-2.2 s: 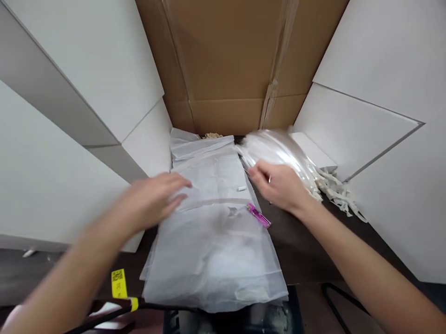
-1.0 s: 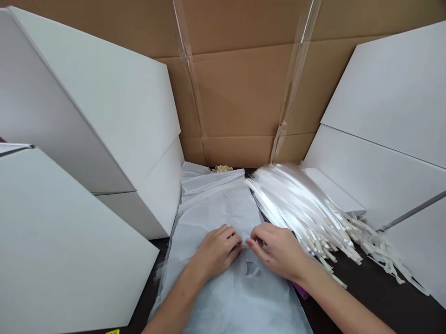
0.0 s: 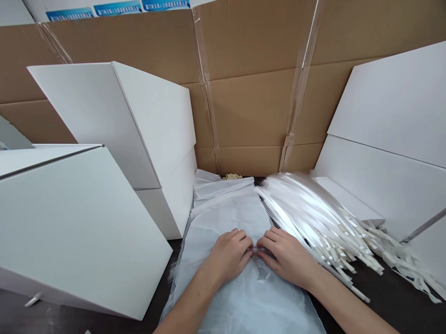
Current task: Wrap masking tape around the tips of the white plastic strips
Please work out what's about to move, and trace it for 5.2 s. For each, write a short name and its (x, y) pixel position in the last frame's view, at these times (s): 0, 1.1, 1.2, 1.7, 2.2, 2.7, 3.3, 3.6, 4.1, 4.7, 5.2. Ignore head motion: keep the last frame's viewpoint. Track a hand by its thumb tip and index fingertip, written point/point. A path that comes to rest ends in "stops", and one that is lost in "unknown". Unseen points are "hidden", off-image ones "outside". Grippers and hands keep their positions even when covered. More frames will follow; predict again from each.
translucent white plastic strip: (211, 254) (226, 252) (226, 251) (226, 250) (225, 250) (223, 252) (224, 252) (216, 251) (209, 254) (211, 256) (212, 258)
left hand: (250, 250)/(250, 252) (222, 203)/(222, 196) (222, 203)/(223, 197) (223, 194)/(226, 192) (224, 195)/(226, 196) (234, 200)/(231, 191) (235, 196)/(237, 193) (260, 247)/(262, 241) (248, 254)/(248, 253) (246, 249)/(246, 255) (246, 249)/(246, 251)

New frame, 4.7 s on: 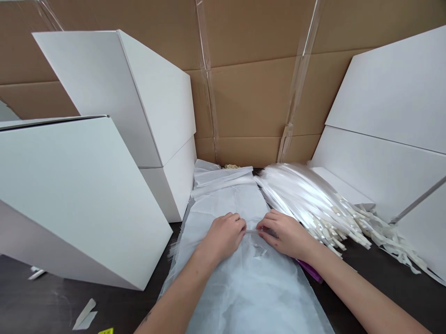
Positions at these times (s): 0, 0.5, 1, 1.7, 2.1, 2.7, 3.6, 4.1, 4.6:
small white piece of tape: (252, 225) (252, 225) (265, 225) (265, 223) (263, 224) (263, 224) (261, 216) (260, 211) (254, 196)
left hand: (243, 230)/(242, 236) (243, 230)/(243, 233) (243, 229)/(243, 232) (245, 228)/(246, 232) (245, 228)/(245, 232) (253, 236)/(249, 232) (254, 240)/(252, 240) (261, 228)/(259, 232) (254, 220)/(245, 231)
right hand: (261, 233)/(259, 233) (262, 232)/(257, 231) (273, 234)/(267, 226) (274, 224)/(267, 223) (271, 232)/(268, 229) (269, 232)/(268, 231) (267, 233)/(269, 236) (271, 226)/(265, 217) (256, 198)/(251, 193)

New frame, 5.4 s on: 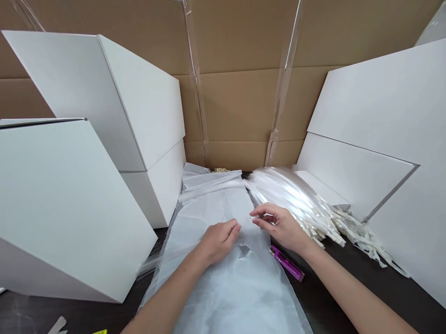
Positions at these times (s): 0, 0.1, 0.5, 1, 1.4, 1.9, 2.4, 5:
translucent white plastic strip: (194, 246) (193, 245) (193, 245) (192, 245) (192, 255) (192, 256) (194, 242) (203, 244)
left hand: (240, 225)/(231, 237) (240, 225)/(231, 238) (240, 227)/(232, 238) (240, 227)/(233, 241) (242, 229)/(245, 244) (243, 229)/(239, 248) (244, 234)/(235, 237) unknown
right hand: (253, 218)/(251, 215) (252, 219)/(252, 215) (251, 221)/(251, 220) (249, 218)/(251, 218) (248, 221)/(251, 221) (247, 220)/(250, 221) (254, 220)/(254, 223) (259, 223)/(255, 227)

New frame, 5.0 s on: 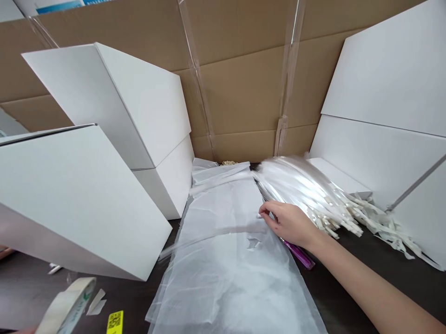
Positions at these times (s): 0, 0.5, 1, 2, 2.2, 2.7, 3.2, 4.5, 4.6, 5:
translucent white plastic strip: (213, 234) (212, 234) (211, 234) (207, 237) stops
right hand: (267, 214)/(263, 217) (266, 214)/(262, 217) (260, 221)/(257, 219) (261, 231)/(257, 220) (261, 232)/(258, 220) (259, 234)/(255, 224) (259, 228)/(255, 223) (260, 227)/(275, 228) (259, 229)/(274, 231) (259, 229)/(272, 230)

